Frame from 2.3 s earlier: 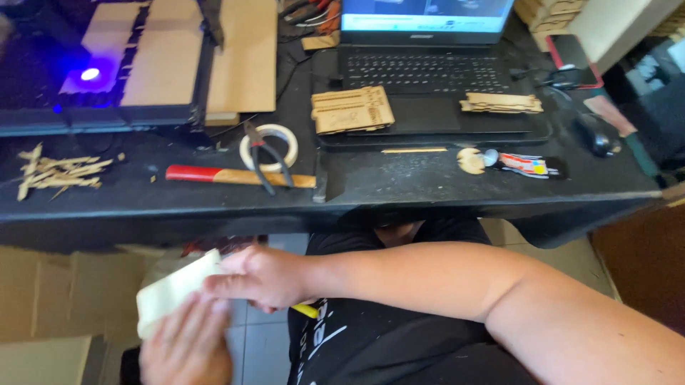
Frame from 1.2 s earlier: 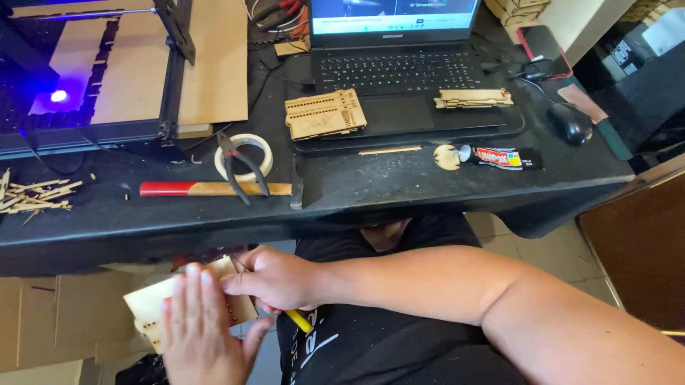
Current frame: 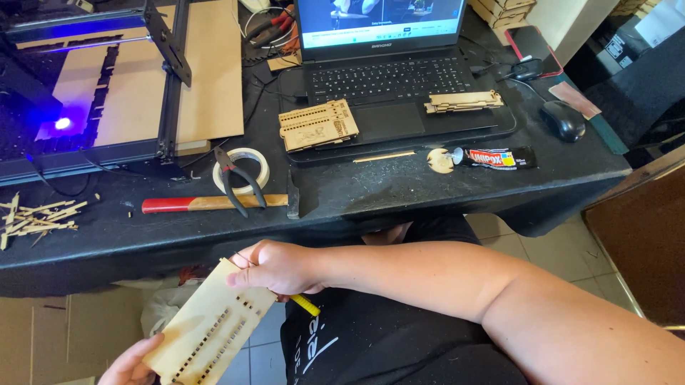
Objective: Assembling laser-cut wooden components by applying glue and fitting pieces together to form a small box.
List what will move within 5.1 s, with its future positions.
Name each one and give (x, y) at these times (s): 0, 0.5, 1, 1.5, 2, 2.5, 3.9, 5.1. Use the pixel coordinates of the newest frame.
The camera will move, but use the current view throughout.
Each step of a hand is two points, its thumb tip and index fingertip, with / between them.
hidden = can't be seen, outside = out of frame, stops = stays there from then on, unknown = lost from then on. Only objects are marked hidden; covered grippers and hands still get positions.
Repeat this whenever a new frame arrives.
engraved wooden panel with holes: (209, 326) (216, 340) (215, 345) (220, 297) (214, 304) (264, 301) (392, 206) (343, 110)
yellow utility knife: (304, 304) (306, 308) (305, 314) (303, 297) (258, 293) (298, 260) hidden (535, 208)
right hand: (229, 281)/(234, 291) (224, 295)/(236, 308) (230, 299)/(254, 299) (242, 268)/(254, 277) (213, 279)/(212, 266) (269, 269)/(256, 237) (467, 196)/(491, 209) (515, 187)/(496, 174)

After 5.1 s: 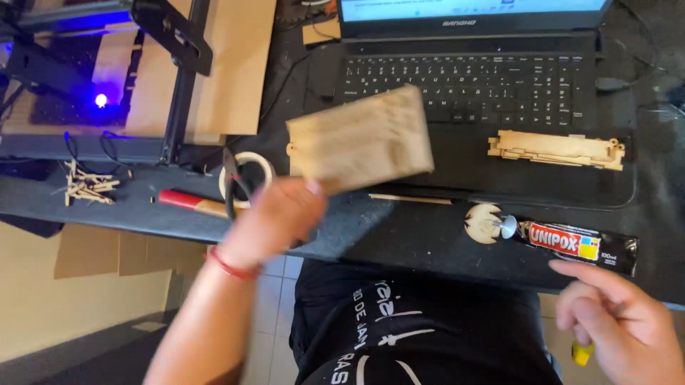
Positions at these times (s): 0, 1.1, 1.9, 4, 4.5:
engraved wooden panel with holes: (362, 141) (329, 140) (329, 140) (230, 191) (235, 186)
yellow utility knife: (582, 351) hidden outside (664, 247) (664, 247)
left hand: (317, 198)/(312, 215) (426, 296)/(444, 254) (323, 229)/(326, 212) (240, 190)/(228, 155) (297, 186)/(300, 106)
right hand: (575, 299)/(557, 266) (565, 260)/(570, 230) outside (646, 285)/(632, 270) (530, 308)/(515, 303)

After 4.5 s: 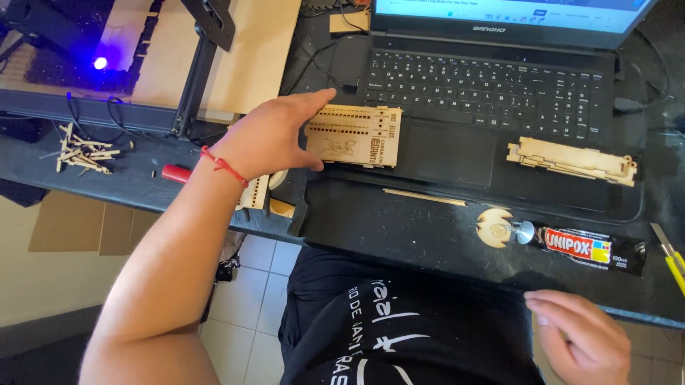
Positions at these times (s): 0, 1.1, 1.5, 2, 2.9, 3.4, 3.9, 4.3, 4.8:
engraved wooden panel with holes: (354, 135) (402, 231) (410, 223) (408, 225) (430, 198) (539, 237) (493, 242) (396, 234) (253, 177)
left hand: (319, 170)/(331, 90) (378, 225)/(382, 196) (362, 207)/(386, 209) (361, 209)/(373, 198) (345, 262)/(357, 256) (368, 216)/(371, 219) (100, 154)/(107, 160) (188, 190)/(200, 193) (303, 222)/(259, 145)
right hand: (539, 309)/(525, 303) (419, 242)/(410, 223) (434, 237)/(425, 214) (423, 242)/(416, 228) (479, 230)/(470, 222) (564, 289)/(558, 315) (528, 265)/(527, 259) (452, 250)/(439, 230) (402, 245)/(360, 213)

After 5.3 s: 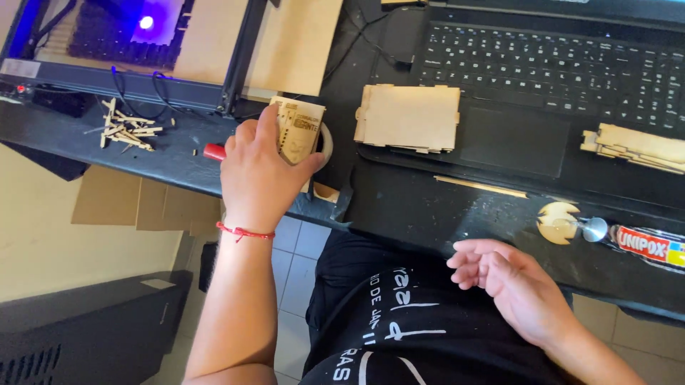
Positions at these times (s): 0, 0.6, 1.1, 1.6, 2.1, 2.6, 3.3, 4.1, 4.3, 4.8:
engraved wooden panel with holes: (289, 139) (357, 127) (357, 127) (357, 127) (357, 127) (357, 127) (357, 127) (357, 127) (357, 127) hidden
engraved wooden panel with holes: hidden hidden hidden hidden hidden hidden (417, 123) (421, 117) (338, 77) (307, 140)
stack of plain wooden panels: (408, 118) (408, 118) (421, 103) (414, 118) (473, 168) (462, 271) (469, 272) (454, 276) (456, 274) (449, 274)
left hand: (318, 159)/(272, 107) (386, 174)/(398, 97) (403, 149)/(432, 61) (395, 154)/(437, 81) (425, 209)/(497, 106) (393, 165)/(427, 85) (437, 302)/(497, 238) (373, 159)/(392, 73) (318, 144)/(264, 70) (312, 178)/(255, 130)
right hand: (495, 258)/(460, 248) (481, 263)/(453, 254) (482, 274)/(455, 260) (477, 271)/(451, 259) (513, 269)/(463, 240) (493, 271)/(466, 248) (539, 261)/(462, 243) (477, 281)/(454, 260) (480, 277)/(457, 256) (471, 274)/(445, 258)

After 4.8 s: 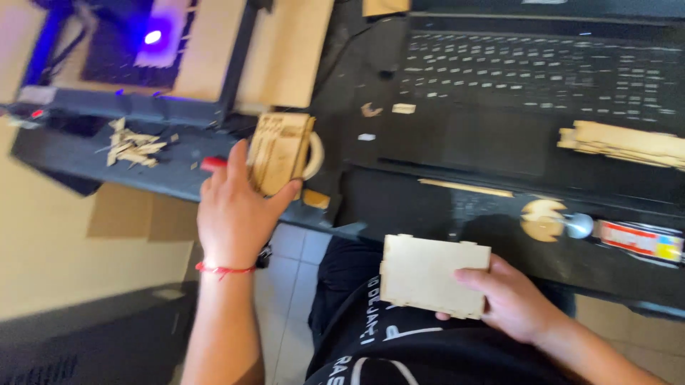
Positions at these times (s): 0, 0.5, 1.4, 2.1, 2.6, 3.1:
engraved wooden panel with holes: (279, 153) (312, 142) stops
stack of plain wooden panels: (436, 276) (431, 258) (456, 284) (472, 288) (389, 124) (390, 125)
left hand: (297, 188)/(241, 144) (411, 313)/(434, 217) (453, 309)/(492, 253) (449, 304)/(500, 251) (376, 159)/(420, 86) (375, 162)/(419, 87)
right hand: (456, 276)/(432, 261) (455, 256)/(431, 242) (533, 327)/(427, 280) (524, 295)/(433, 230) (532, 281)/(440, 225) (526, 272)/(436, 239)

